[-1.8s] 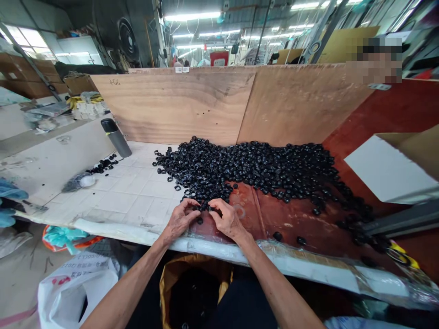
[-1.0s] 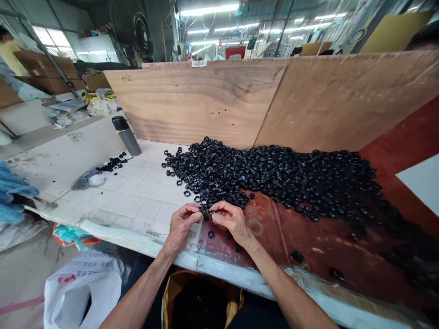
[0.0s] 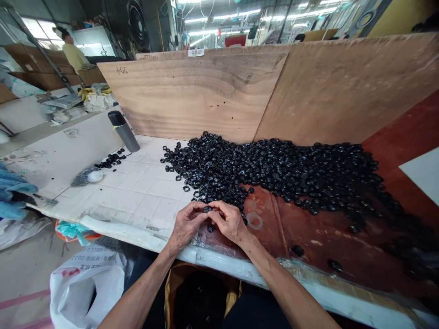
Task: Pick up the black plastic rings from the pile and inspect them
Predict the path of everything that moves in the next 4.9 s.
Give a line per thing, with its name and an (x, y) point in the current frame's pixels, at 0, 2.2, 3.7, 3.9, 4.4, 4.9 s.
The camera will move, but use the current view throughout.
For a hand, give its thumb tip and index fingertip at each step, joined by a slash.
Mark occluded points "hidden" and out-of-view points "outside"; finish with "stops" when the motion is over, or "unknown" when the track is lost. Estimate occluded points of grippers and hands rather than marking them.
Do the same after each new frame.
black plastic ring: (207, 209) (193, 262) hidden hidden hidden hidden
left hand: (208, 215)/(206, 208) (191, 276)/(196, 269) (191, 225)/(194, 214) (194, 225)/(198, 217) stops
right hand: (210, 211)/(207, 209) (197, 265)/(196, 276) (211, 228)/(208, 223) (210, 228)/(206, 221) (198, 225)/(198, 217) (198, 224)/(200, 218)

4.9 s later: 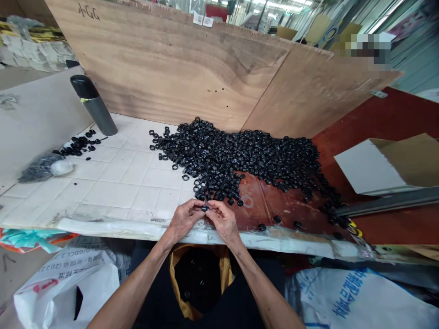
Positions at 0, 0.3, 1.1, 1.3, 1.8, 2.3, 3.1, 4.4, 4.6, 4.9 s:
left hand: (206, 212)/(206, 206) (206, 213)/(206, 207) (206, 215)/(205, 208) (206, 215)/(205, 208) (206, 215)/(205, 208) (206, 214)/(205, 208) (205, 215)/(205, 209) (195, 207)/(197, 199) (200, 209)/(202, 201) (202, 210)/(205, 201)
right hand: (208, 211)/(207, 205) (208, 211)/(207, 210) (208, 214)/(209, 208) (208, 213)/(210, 207) (207, 214)/(207, 209) (208, 212)/(207, 207) (207, 213)/(206, 212) (219, 208)/(215, 204) stops

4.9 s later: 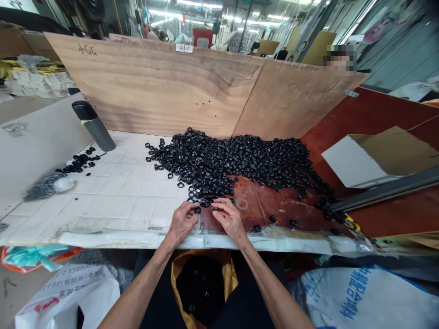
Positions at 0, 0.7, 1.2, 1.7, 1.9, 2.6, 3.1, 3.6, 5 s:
black plastic ring: (198, 210) (200, 213) (201, 214) (201, 215) (201, 215) (202, 215) (200, 212) (202, 232) hidden
left hand: (198, 216)/(200, 206) (202, 217)/(202, 211) (203, 218)/(202, 212) (202, 219)/(204, 213) (203, 219)/(204, 214) (203, 219)/(203, 212) (202, 216)/(201, 211) (196, 237)/(207, 227) (203, 211)/(201, 205)
right hand: (215, 211)/(211, 207) (204, 213)/(203, 211) (205, 213)/(209, 226) (205, 211)/(208, 224) (203, 212)/(209, 222) (208, 211)/(204, 215) (205, 215)/(205, 217) (203, 224)/(207, 238) (207, 210)/(205, 204)

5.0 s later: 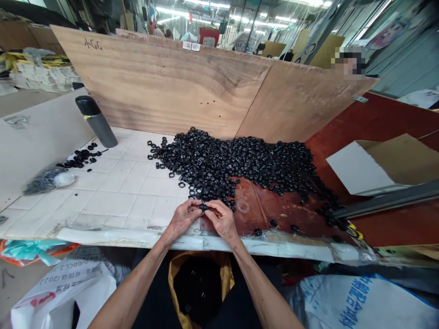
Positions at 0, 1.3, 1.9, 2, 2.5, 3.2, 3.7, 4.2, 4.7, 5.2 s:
left hand: (204, 211)/(202, 205) (205, 212)/(205, 206) (205, 212)/(204, 207) (204, 212)/(204, 207) (203, 212)/(205, 207) (204, 213)/(204, 208) (203, 212)/(203, 207) (201, 211)/(203, 205) (203, 217)/(208, 213) (209, 216)/(205, 214)
right hand: (208, 210)/(206, 204) (209, 209)/(207, 210) (207, 209)/(210, 218) (208, 208)/(211, 218) (207, 209)/(208, 215) (208, 211)/(205, 208) (206, 210)/(204, 211) (205, 212)/(208, 217) (207, 214)/(208, 216) (226, 217)/(227, 213)

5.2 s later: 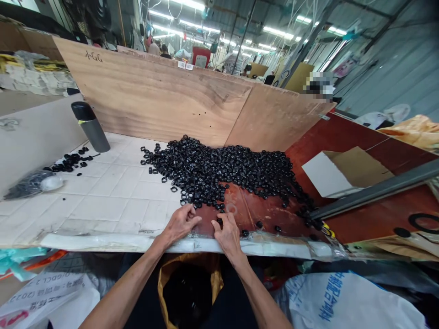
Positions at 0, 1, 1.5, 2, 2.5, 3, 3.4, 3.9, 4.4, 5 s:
black plastic ring: hidden (191, 212) (199, 212) (203, 215) (204, 217) (203, 216) (203, 217) (202, 215) (202, 217) (203, 225)
left hand: (200, 219)/(196, 217) (192, 216)/(197, 211) (199, 215)/(200, 207) (203, 220)/(204, 214) (203, 221)/(204, 217) (201, 219)/(201, 219) (201, 221)/(204, 215) (200, 219)/(202, 214) (201, 220)/(201, 218) (202, 228)/(205, 227)
right hand: (216, 220)/(217, 217) (206, 217)/(203, 212) (206, 218)/(207, 214) (205, 219)/(206, 215) (206, 220)/(205, 216) (208, 218)/(207, 219) (207, 219)/(204, 213) (205, 220)/(203, 223) (206, 219)/(203, 221) (206, 219)/(209, 233)

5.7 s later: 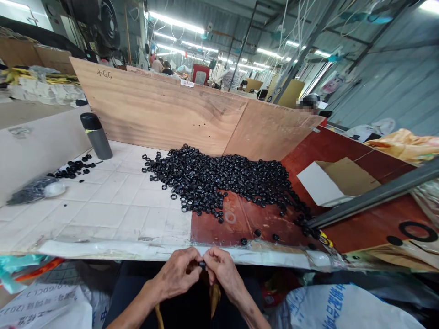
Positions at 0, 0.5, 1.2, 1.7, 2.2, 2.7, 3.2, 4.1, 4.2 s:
black plastic ring: hidden (185, 212) (190, 214) (193, 213) stops
left hand: (198, 267)/(200, 266) (184, 215)/(184, 211) (188, 218)/(192, 211) (193, 216)/(196, 209) (192, 216)/(194, 210) (192, 217)/(194, 211) stops
right hand: (204, 250)/(206, 258) (197, 216)/(198, 212) (196, 217)/(192, 213) (197, 215)/(194, 212) (198, 214)/(196, 213) (198, 214)/(195, 212) (198, 213)/(198, 208) (200, 213)/(200, 226) (200, 212)/(199, 222)

